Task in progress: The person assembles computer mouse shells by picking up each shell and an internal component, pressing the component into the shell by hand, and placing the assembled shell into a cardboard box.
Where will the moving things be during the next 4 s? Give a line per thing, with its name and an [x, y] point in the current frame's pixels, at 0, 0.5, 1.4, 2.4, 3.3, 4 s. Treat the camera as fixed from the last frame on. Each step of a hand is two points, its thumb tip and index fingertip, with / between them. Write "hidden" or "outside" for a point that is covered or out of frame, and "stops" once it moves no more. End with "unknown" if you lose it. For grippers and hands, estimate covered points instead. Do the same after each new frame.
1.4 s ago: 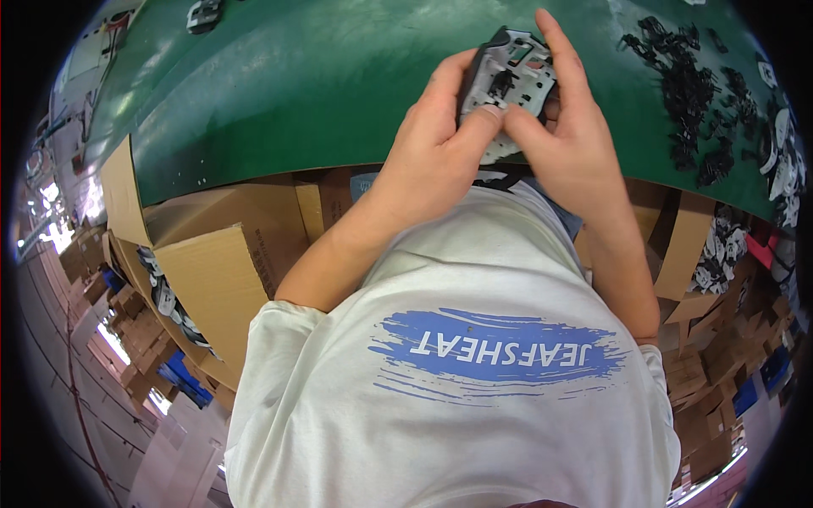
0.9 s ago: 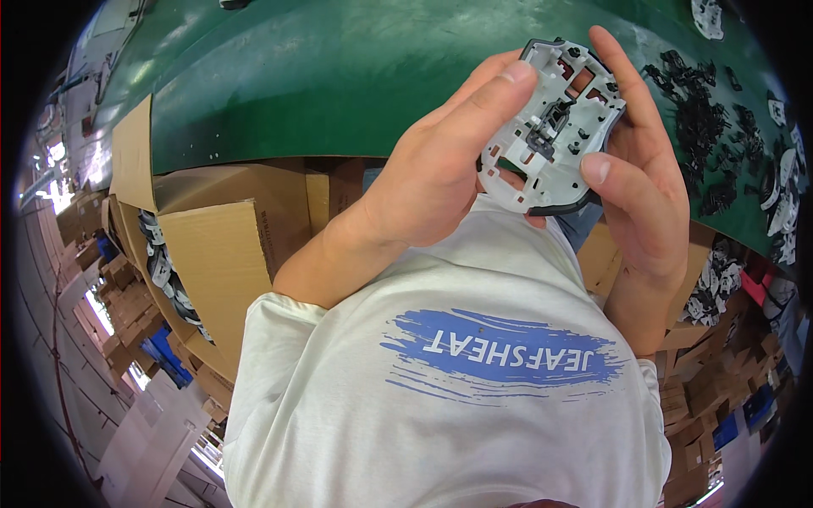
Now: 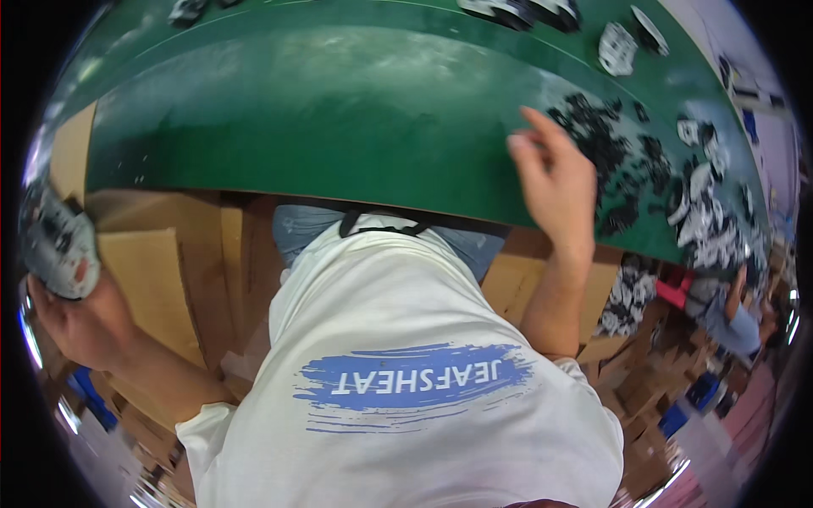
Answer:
black and white mouse shell: [58, 241] [140, 377] hidden hidden hidden hidden
black and white mouse shell: hidden hidden [193, 13] [508, 149] [495, 126] [493, 150]
small black plastic component: hidden hidden hidden [543, 96] [499, 127] [493, 145]
left hand: [35, 272]/[40, 210] [129, 364]/[131, 357] outside/[179, 10] [493, 199]/[522, 95] [470, 129]/[488, 80] [454, 124]/[492, 103]
right hand: [518, 141]/[530, 110] [570, 105]/[577, 91] [554, 157]/[558, 152] [567, 105]/[551, 93] [518, 136]/[527, 131] [514, 159]/[536, 102]

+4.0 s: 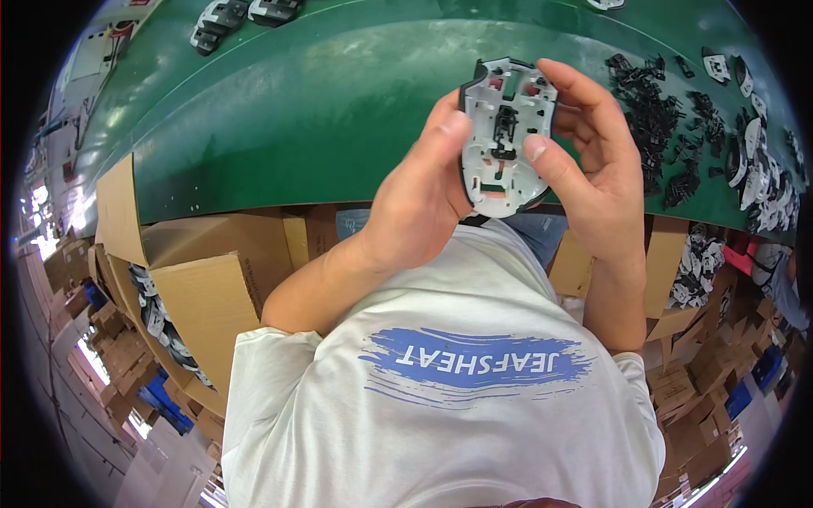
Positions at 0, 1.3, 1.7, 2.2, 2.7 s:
black and white mouse shell: [507, 137] [236, 225] [177, 370] hidden hidden
small black plastic component: [506, 131] [246, 216] hidden hidden hidden
small black plastic component: hidden hidden [612, 76] [533, 173] [533, 173]
left hand: [455, 119]/[497, 84] [219, 253]/[222, 194] [172, 365]/[167, 371] [212, 49]/[184, 45] [239, 3]/[243, 8]
right hand: [532, 142]/[542, 72] [531, 116]/[531, 61] [630, 81]/[631, 70] [408, 9]/outside [294, 9]/outside

